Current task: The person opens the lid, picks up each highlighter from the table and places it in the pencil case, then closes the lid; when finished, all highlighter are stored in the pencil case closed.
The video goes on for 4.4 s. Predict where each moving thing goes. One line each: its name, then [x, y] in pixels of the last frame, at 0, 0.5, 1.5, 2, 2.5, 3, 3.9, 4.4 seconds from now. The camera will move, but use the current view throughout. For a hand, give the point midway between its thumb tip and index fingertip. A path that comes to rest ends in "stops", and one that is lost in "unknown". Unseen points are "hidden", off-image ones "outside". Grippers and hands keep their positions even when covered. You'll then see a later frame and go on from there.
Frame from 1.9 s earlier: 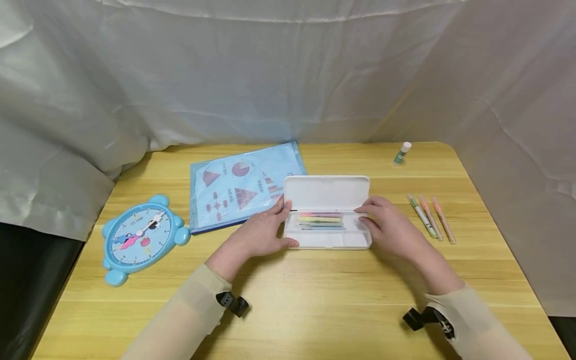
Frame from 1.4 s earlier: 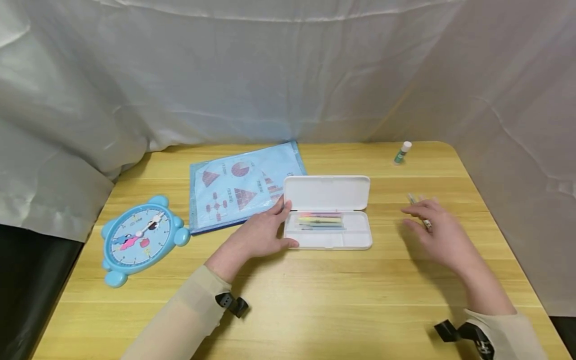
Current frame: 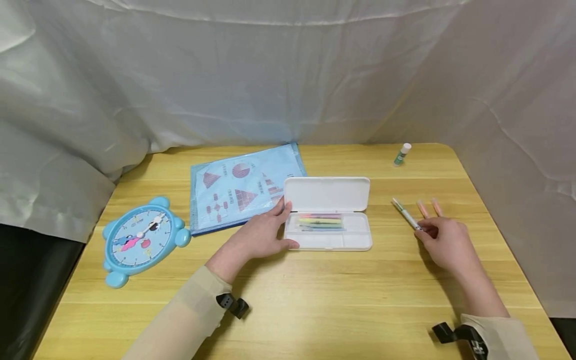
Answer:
green and white highlighter: [407, 215] [391, 214] [326, 230] [316, 241] [316, 245] stops
right hand: [418, 228] [403, 224] [340, 234] [328, 241] [327, 244] [336, 236] [397, 222] [437, 222]

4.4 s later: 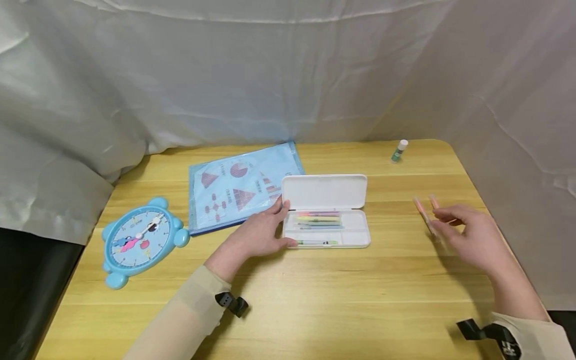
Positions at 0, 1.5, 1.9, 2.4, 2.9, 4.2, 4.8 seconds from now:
orange highlighter: [426, 218] [414, 207] [388, 199] [345, 208] [318, 221] [313, 236] [316, 237]
right hand: [434, 218] [426, 218] [401, 210] [360, 216] [334, 224] [326, 238] [354, 221]

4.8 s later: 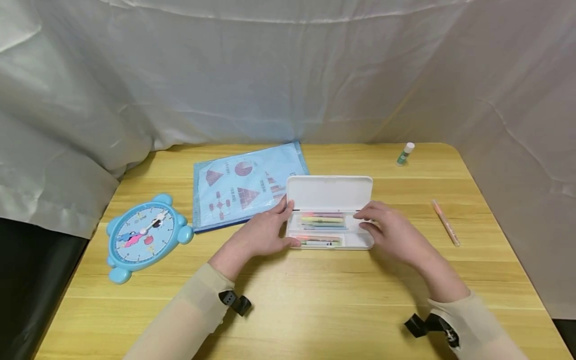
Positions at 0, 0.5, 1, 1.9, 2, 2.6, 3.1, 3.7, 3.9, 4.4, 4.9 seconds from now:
orange highlighter: [446, 223] [446, 223] [446, 223] [440, 219] [439, 217] [417, 206] [378, 213] [331, 221] [320, 231] [315, 234] [317, 234]
right hand: [359, 222] [407, 216] [441, 221] [450, 233] [450, 231] [432, 218] [391, 219] [348, 227] [337, 231] [329, 236] [331, 237]

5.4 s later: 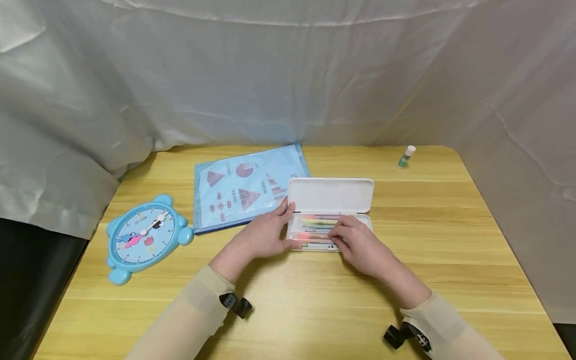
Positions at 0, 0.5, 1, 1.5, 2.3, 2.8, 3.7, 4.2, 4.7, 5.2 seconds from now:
white plastic pencil case: [331, 214] [331, 214] [331, 214] [331, 214] [331, 214] [332, 213] [332, 216] [332, 219] [331, 222] [333, 227]
left hand: [300, 222] [301, 223] [301, 223] [301, 222] [301, 222] [301, 222] [296, 216] [297, 218] [299, 222] [296, 206]
right hand: [332, 239] [340, 229] [367, 202] [383, 178] [376, 179] [369, 185] [371, 188] [373, 194] [377, 204] [375, 212]

